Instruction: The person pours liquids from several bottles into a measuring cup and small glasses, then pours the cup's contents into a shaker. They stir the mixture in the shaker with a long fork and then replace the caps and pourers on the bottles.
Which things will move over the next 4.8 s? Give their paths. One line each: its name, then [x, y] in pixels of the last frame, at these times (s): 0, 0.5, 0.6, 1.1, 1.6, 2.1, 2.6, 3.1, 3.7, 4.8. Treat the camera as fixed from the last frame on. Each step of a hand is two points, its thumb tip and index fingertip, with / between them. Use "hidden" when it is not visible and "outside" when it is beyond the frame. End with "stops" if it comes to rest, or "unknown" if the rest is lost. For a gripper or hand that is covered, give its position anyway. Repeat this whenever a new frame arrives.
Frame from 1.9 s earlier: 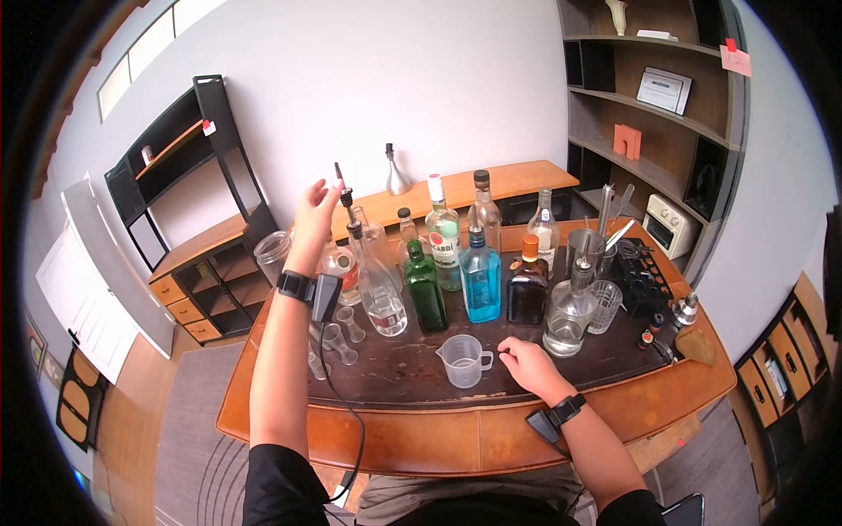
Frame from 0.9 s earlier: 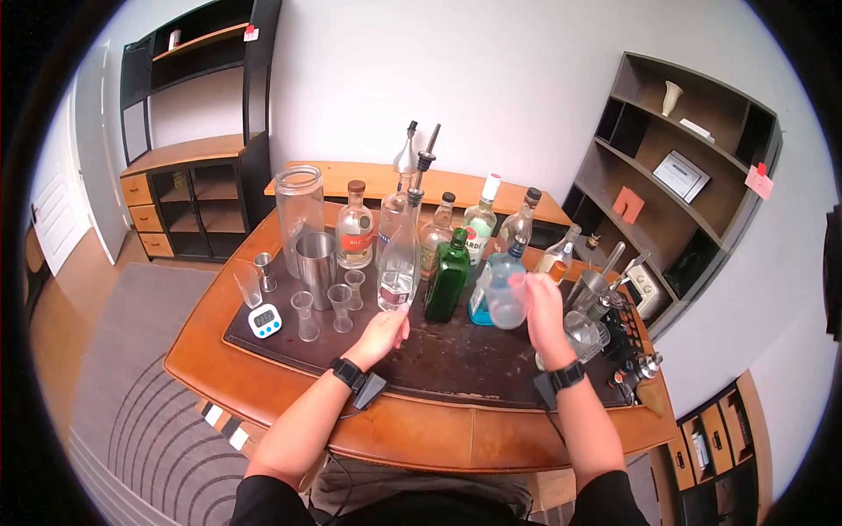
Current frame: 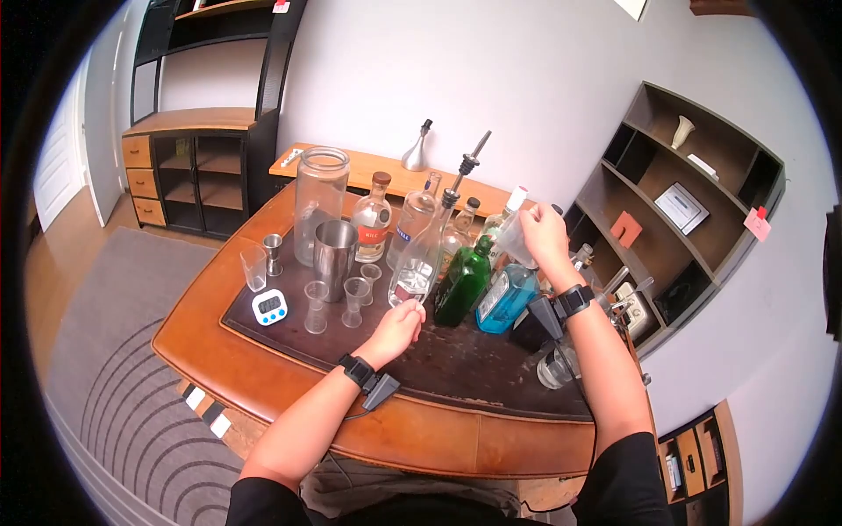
clear plastic measuring cup: [517, 237] [515, 233] [514, 232] [512, 230] [508, 230] [496, 227] [516, 264] [492, 363] stops
metal pourer with black stopper: [471, 159] [471, 159] [471, 159] [471, 159] [471, 159] [471, 159] [471, 159] [471, 159] [471, 159] [506, 212]
left hand: [416, 314]/[421, 322] [414, 315]/[420, 318] [415, 315]/[421, 318] [415, 315]/[421, 318] [414, 315]/[421, 319] [415, 315]/[421, 318] [415, 316]/[421, 319] [418, 323]/[424, 327] [447, 263]/[430, 278] [508, 229]/[498, 222]
right hand: [526, 213]/[533, 222] [520, 206]/[527, 212] [518, 206]/[525, 211] [513, 202]/[521, 207] [507, 201]/[515, 205] [497, 209]/[505, 209] [528, 240]/[538, 248] [516, 352]/[513, 354] [516, 361]/[514, 357] [510, 364]/[517, 356]

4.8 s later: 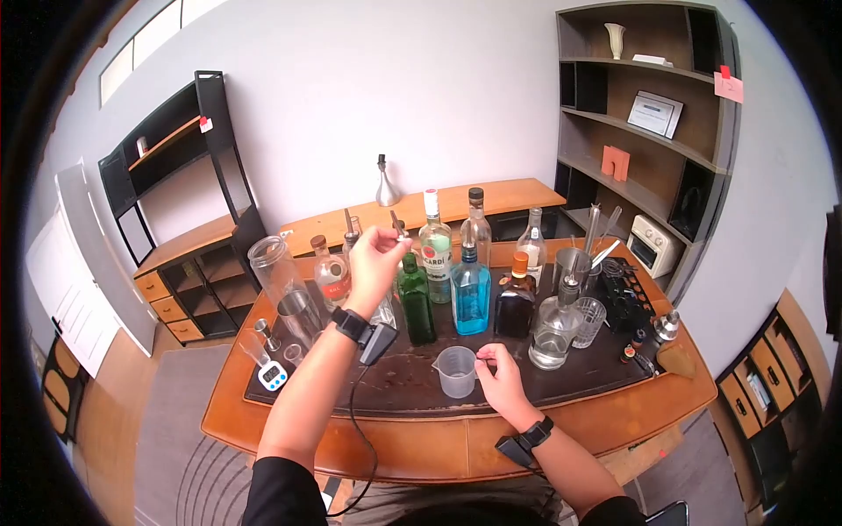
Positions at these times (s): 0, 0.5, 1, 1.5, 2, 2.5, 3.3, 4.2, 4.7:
metal pourer with black stopper: [399, 227] [401, 228] [409, 250] stops
left hand: [407, 241]/[396, 239] [410, 240]/[397, 240] [412, 252]/[403, 245] [420, 264]/[414, 252] [419, 268]/[411, 252] [407, 233]/[402, 231] [405, 227]/[416, 234] [382, 344]/[391, 349] [374, 351]/[382, 356]

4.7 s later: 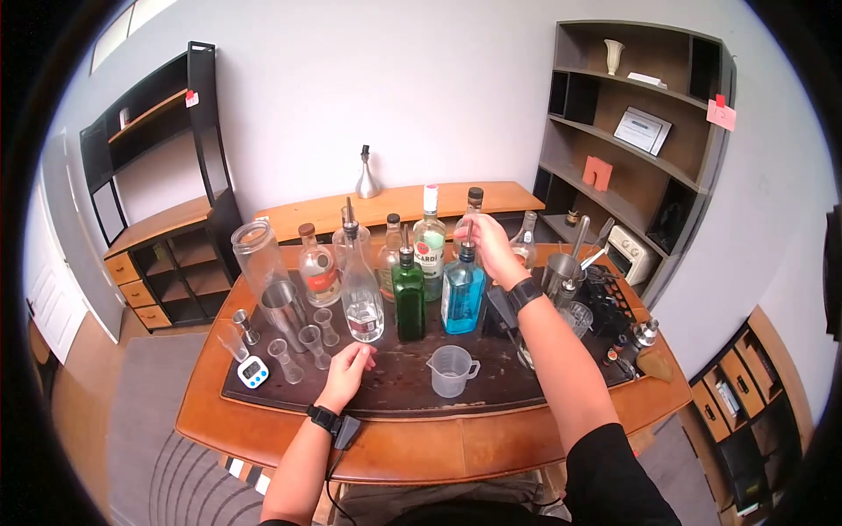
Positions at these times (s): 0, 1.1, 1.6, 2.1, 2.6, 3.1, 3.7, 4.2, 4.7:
clear plastic measuring cup: [450, 371] [450, 371] [450, 371] [450, 371] [450, 371] [450, 371] [450, 371] [457, 372] [591, 367]
left hand: [366, 348]/[374, 354] [370, 351]/[378, 356] [371, 351]/[379, 356] [372, 352]/[380, 357] [371, 351]/[379, 357] [373, 352]/[380, 358] [380, 362]/[369, 368] [375, 356]/[362, 372] [380, 360]/[369, 373]
right hand: [474, 215]/[463, 218] [595, 213]/[586, 205] [580, 257]/[569, 271] [580, 253]/[567, 258] [570, 286]/[573, 272] [550, 307]/[554, 296] [499, 352]/[506, 357] [478, 381]/[479, 381] [613, 371]/[608, 372]

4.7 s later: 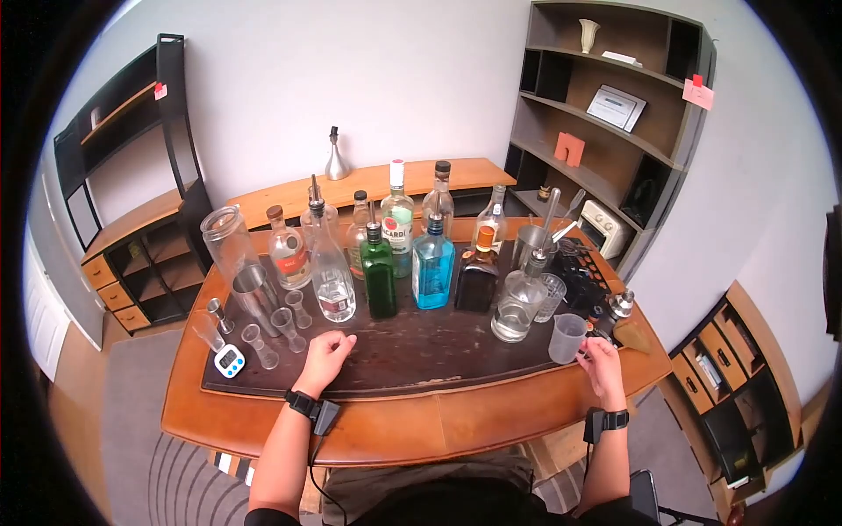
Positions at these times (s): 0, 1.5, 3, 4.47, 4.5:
left hand: [353, 338]/[343, 352] [348, 340]/[349, 336] [354, 319]/[349, 297] [368, 330]/[364, 333] [367, 330]/[364, 333]
right hand: [589, 341]/[584, 343] [468, 345]/[464, 342] [470, 342]/[467, 341] [384, 181]/[405, 171] [383, 181]/[404, 172]

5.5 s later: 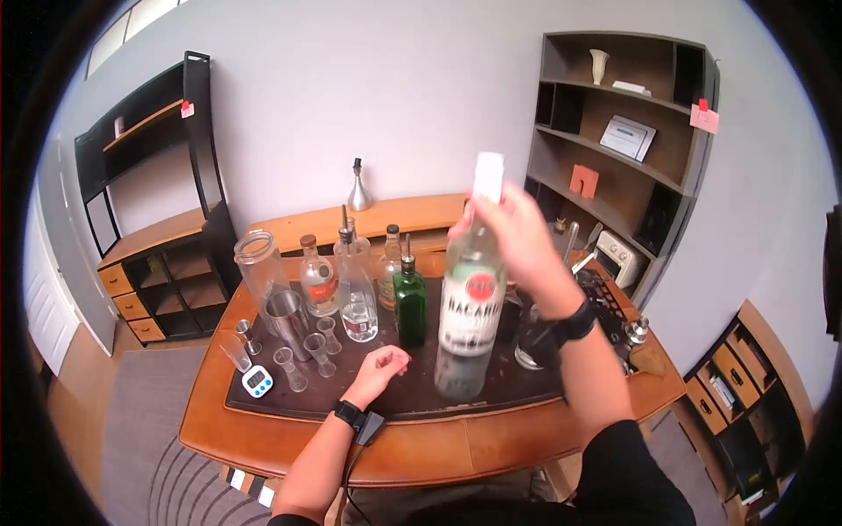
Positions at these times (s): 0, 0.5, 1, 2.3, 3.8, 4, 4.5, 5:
Bacardi bottle with white cap: [472, 297] [441, 353] [437, 350] [423, 359] stops
left hand: [405, 357]/[408, 361] [434, 389]/[439, 357] [442, 401]/[439, 355] [429, 390]/[430, 361] [408, 361]/[430, 356] [405, 363]/[430, 360] stops
right hand: [473, 196]/[469, 203] [437, 281]/[434, 283] [441, 278]/[433, 280] [421, 296]/[426, 286] [421, 310]/[429, 284] [420, 310]/[426, 284] [418, 311]/[433, 269] [418, 312]/[434, 275]

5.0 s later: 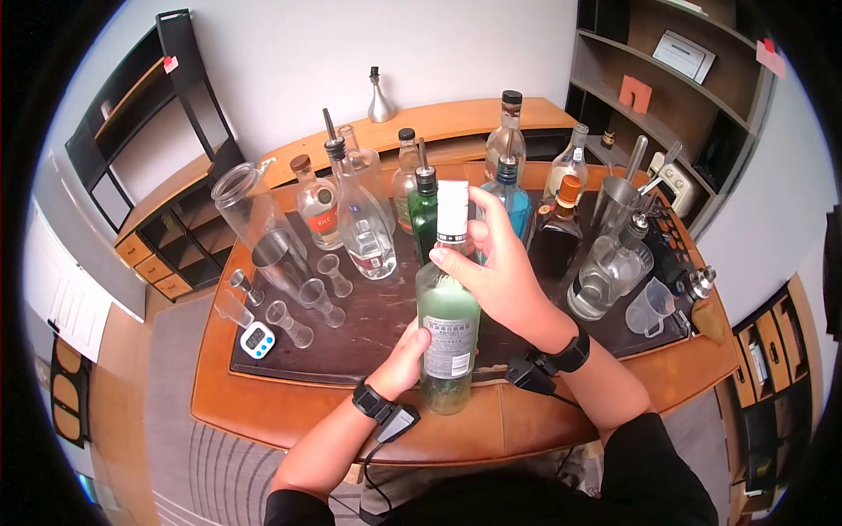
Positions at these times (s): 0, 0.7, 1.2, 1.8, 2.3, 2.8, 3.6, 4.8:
Bacardi bottle with white cap: [449, 317] [469, 329] [469, 330] [485, 341] [490, 345] [474, 334] [467, 327] [463, 324]
left hand: [419, 326]/[463, 316] [438, 355]/[469, 317] [437, 357]/[468, 318] [458, 371]/[479, 320] [464, 379]/[486, 321] [449, 364]/[472, 318] [444, 350]/[467, 312] [433, 349]/[463, 317]
right hand: [435, 255]/[460, 196] [505, 201]/[468, 215] [513, 200]/[470, 219] [535, 191]/[511, 182] [528, 205]/[509, 185] [503, 200]/[479, 195] [498, 197]/[474, 198] [484, 200]/[451, 196]

